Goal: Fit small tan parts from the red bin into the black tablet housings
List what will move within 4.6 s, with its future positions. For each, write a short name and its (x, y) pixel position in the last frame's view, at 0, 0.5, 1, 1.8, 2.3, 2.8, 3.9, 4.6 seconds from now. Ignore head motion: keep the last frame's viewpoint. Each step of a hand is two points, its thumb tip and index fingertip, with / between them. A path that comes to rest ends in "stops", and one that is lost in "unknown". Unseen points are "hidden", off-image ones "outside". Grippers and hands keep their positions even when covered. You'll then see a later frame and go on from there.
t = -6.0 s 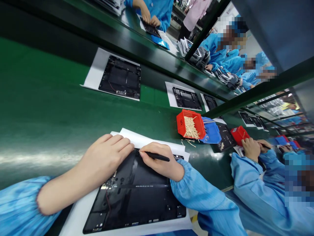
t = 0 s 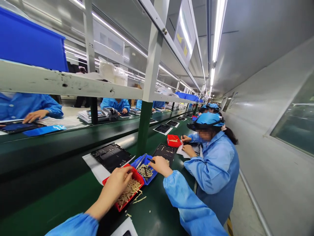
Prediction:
black tweezers: (152, 161) (158, 158) (140, 175) (138, 182) (127, 205) (128, 204) (140, 186) (131, 204)
small thin part with tan backing: hidden hidden hidden hidden (119, 190) (121, 194) (123, 191) (125, 194)
left hand: (131, 173)/(134, 170) (148, 167)/(146, 161) (133, 190)/(126, 198) (125, 193)/(125, 198) (120, 194)/(118, 190) (121, 195)/(119, 189) (122, 195)/(120, 198) (123, 200)/(126, 195)
right hand: (149, 164)/(150, 165) (155, 158)/(154, 162) (133, 178)/(135, 180) (130, 183)/(131, 187) (122, 196)/(119, 197) (122, 199)/(120, 201) (130, 189)/(128, 192) (128, 197)/(122, 199)

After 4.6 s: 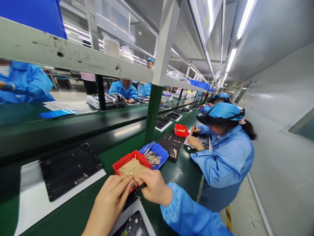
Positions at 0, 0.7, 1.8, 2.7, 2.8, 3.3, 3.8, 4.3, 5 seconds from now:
black tweezers: (140, 187) (171, 159) (129, 233) (123, 222) (122, 226) outside outside outside outside
small thin part with tan backing: (134, 178) hidden outside outside outside outside hidden hidden hidden
left hand: (133, 184)/(136, 180) (137, 158)/(135, 162) unknown
right hand: (137, 181)/(132, 183) (161, 153)/(160, 157) outside (107, 227)/(108, 227) outside outside outside outside outside

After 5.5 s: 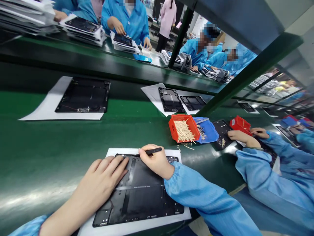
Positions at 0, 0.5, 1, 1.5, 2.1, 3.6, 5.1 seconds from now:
black tweezers: (150, 151) (149, 152) (148, 150) (148, 150) (149, 152) (154, 150) (150, 159)
left hand: (120, 170)/(126, 160) (116, 174)/(130, 163) (118, 173)/(128, 163) (119, 174)/(131, 159) (126, 173)/(134, 158) (127, 171)/(137, 158) (125, 169)/(126, 154)
right hand: (140, 149)/(139, 156) (139, 150)/(136, 154) (138, 149)/(136, 153) (138, 150)/(134, 153) (138, 151)/(135, 154) (143, 150)/(140, 154) (138, 158)/(135, 161)

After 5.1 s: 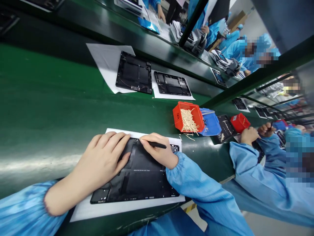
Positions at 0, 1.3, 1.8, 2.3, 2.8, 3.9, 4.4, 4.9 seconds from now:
black tweezers: (154, 144) (150, 142) (151, 143) (162, 137) (216, 123) (204, 123) (199, 120) (210, 121)
black tablet housing on white foam sheet: (172, 85) (172, 85) (172, 85) (172, 85) (172, 85) hidden hidden (186, 155)
left hand: (127, 150)/(129, 136) (128, 138)/(130, 140) (130, 138)/(132, 139) (126, 137)/(129, 139) (138, 115)/(136, 112) unknown
right hand: (141, 142)/(138, 143) (137, 140)/(134, 142) (137, 141)/(134, 142) (152, 134)/(146, 134) (212, 116)/(206, 122) (204, 125)/(202, 124) (198, 126)/(198, 124) (210, 122)/(207, 120)

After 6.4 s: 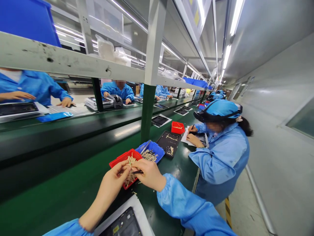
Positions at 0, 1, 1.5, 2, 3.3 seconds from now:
black tweezers: (138, 172) (147, 159) (143, 167) (161, 151) (105, 225)
small thin part with tan backing: (130, 162) (134, 164) (136, 163) hidden outside
left hand: (133, 167)/(131, 162) (130, 167)/(131, 164) (134, 165)/(136, 165) (131, 159)/(132, 161) outside
right hand: (132, 170)/(129, 169) (138, 163)/(138, 167) (137, 167)/(134, 167) (152, 149)/(151, 152) outside

